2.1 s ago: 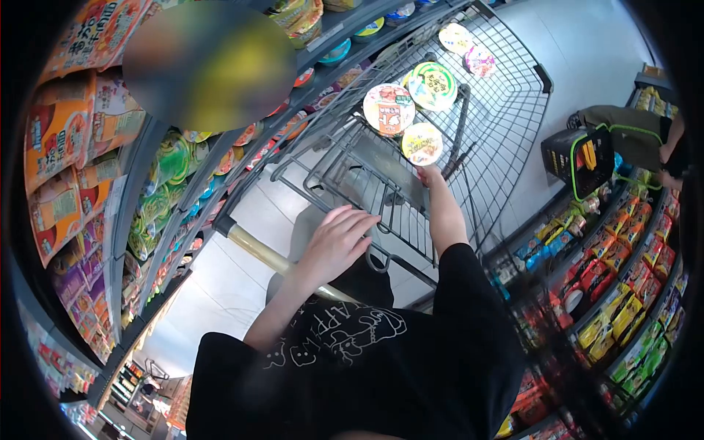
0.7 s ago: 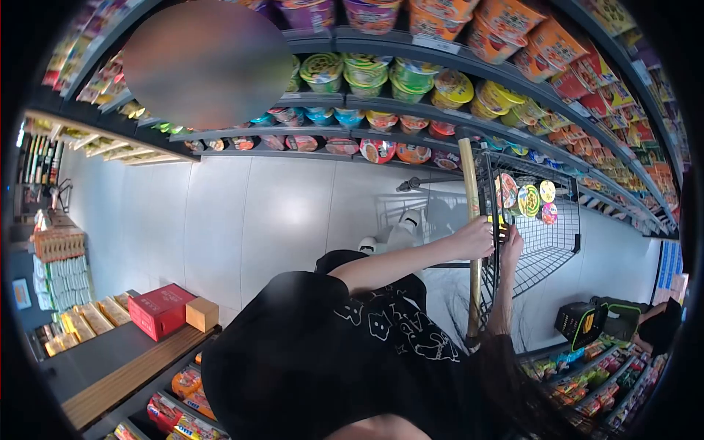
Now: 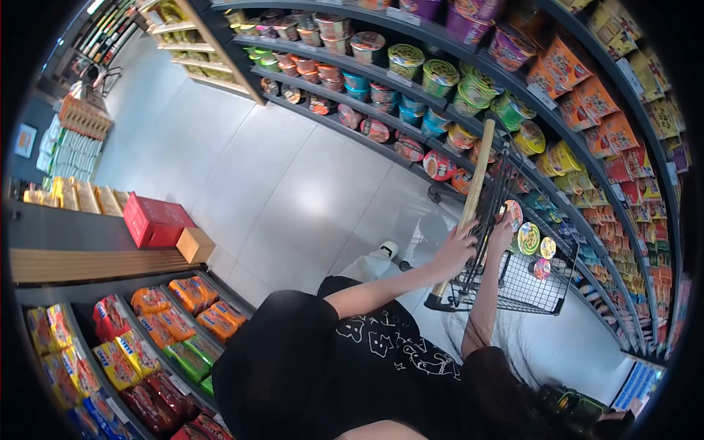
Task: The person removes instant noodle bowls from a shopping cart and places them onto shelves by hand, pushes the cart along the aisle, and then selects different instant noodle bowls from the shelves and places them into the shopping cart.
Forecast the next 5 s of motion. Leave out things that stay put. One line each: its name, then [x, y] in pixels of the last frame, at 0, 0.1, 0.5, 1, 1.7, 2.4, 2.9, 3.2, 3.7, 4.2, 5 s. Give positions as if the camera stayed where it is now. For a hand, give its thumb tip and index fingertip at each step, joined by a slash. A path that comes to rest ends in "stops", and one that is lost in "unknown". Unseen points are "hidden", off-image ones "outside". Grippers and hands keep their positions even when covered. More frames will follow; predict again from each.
metal shopping cart: [512, 247] [503, 247] [444, 238] [305, 175] [242, 163] [216, 135] [197, 112] [187, 103] [178, 98] [174, 95] [174, 92]
pale yellow noodle cup: hidden hidden [251, 26] [251, 26] [251, 26] [251, 26] [251, 26] [251, 26] [251, 26] [251, 26] [236, 26]
left hand: [466, 258]/[470, 257] [455, 249]/[461, 248] [407, 227]/[408, 219] [309, 175]/[313, 172] [187, 138]/[196, 133] [285, 202]/[288, 197] [252, 170]/[247, 176] [243, 155]/[229, 149] [227, 129]/[221, 128] [227, 118]/[225, 122] [223, 110]/[224, 115]
right hand: [508, 213]/[497, 220] [497, 209]/[490, 211] [432, 195]/[451, 186] [352, 159]/[365, 150] [371, 252]/[390, 249] [279, 221]/[283, 208] [256, 166]/[254, 164] [250, 138]/[249, 136] [230, 121]/[228, 119] [228, 36]/[233, 25] [227, 26]/[236, 20]

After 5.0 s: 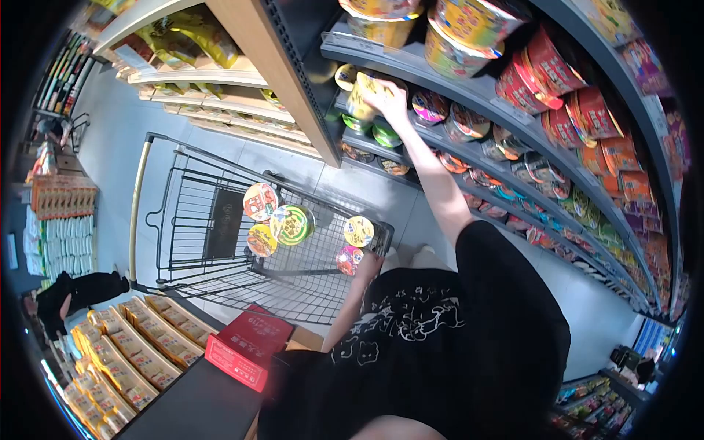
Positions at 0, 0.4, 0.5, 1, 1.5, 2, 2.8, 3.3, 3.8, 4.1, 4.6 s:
metal shopping cart: [269, 236] [289, 256] [289, 256] [289, 256] [289, 256] [289, 256] [289, 256] [269, 241] [256, 238] [259, 241] [290, 260]
pale yellow noodle cup: [366, 97] [433, 231] [444, 239] [470, 238] [457, 236] [451, 231] [413, 242] [343, 233] [347, 230] [359, 233] [344, 240]
left hand: [384, 258]/[379, 258] [416, 225]/[417, 211] [436, 232]/[436, 213] [472, 235]/[467, 210] [468, 244]/[457, 200] [445, 238]/[442, 203] [384, 238]/[386, 224] [342, 238]/[340, 234] [348, 232]/[351, 232] [363, 239]/[357, 237] [344, 245]/[338, 240]
right hand: [365, 103]/[377, 88] [457, 222]/[457, 202] [473, 230]/[469, 214] [506, 239]/[494, 226] [493, 240]/[489, 221] [465, 255]/[467, 214] [432, 266]/[444, 217] [417, 251]/[417, 228] [383, 265]/[377, 260] [385, 267]/[382, 262] [408, 280]/[399, 273]

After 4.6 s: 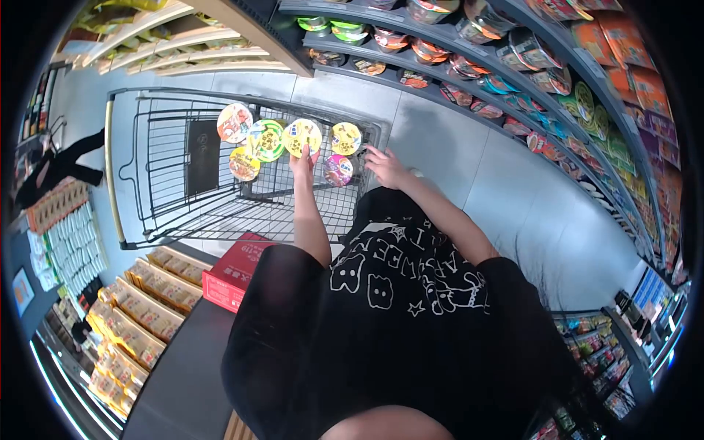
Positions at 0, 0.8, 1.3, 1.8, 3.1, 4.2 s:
metal shopping cart: [253, 170] [266, 173] [263, 176] [280, 177] [450, 212] [568, 276]
pale yellow noodle cup: [303, 137] [337, 155] stops
left hand: [306, 144]/[300, 141] [333, 165]/[322, 165] [364, 230]/[360, 228] [374, 249]/[372, 234] [369, 272]/[350, 266] [553, 277]/[560, 269]
right hand: [379, 175]/[368, 168] [378, 199]/[372, 189] [381, 229]/[368, 221] [414, 221]/[409, 204] [492, 250]/[494, 248] [538, 249]/[548, 238]

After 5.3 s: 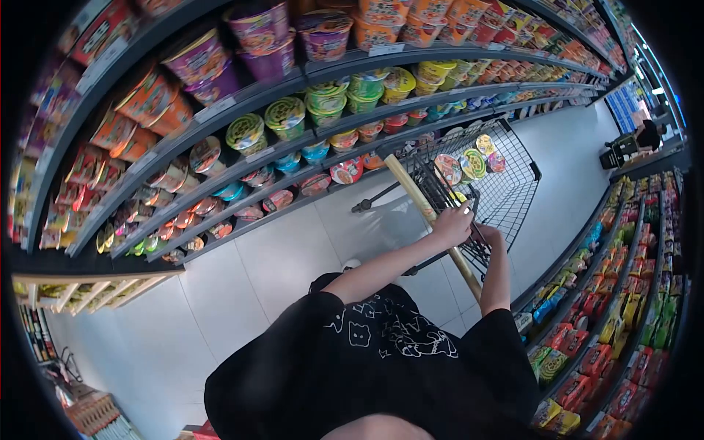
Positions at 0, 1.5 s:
metal shopping cart: [468, 198] [536, 150]
left hand: [466, 227]/[466, 218] [478, 96]/[469, 74]
right hand: [468, 228]/[466, 218] [530, 162]/[529, 169]

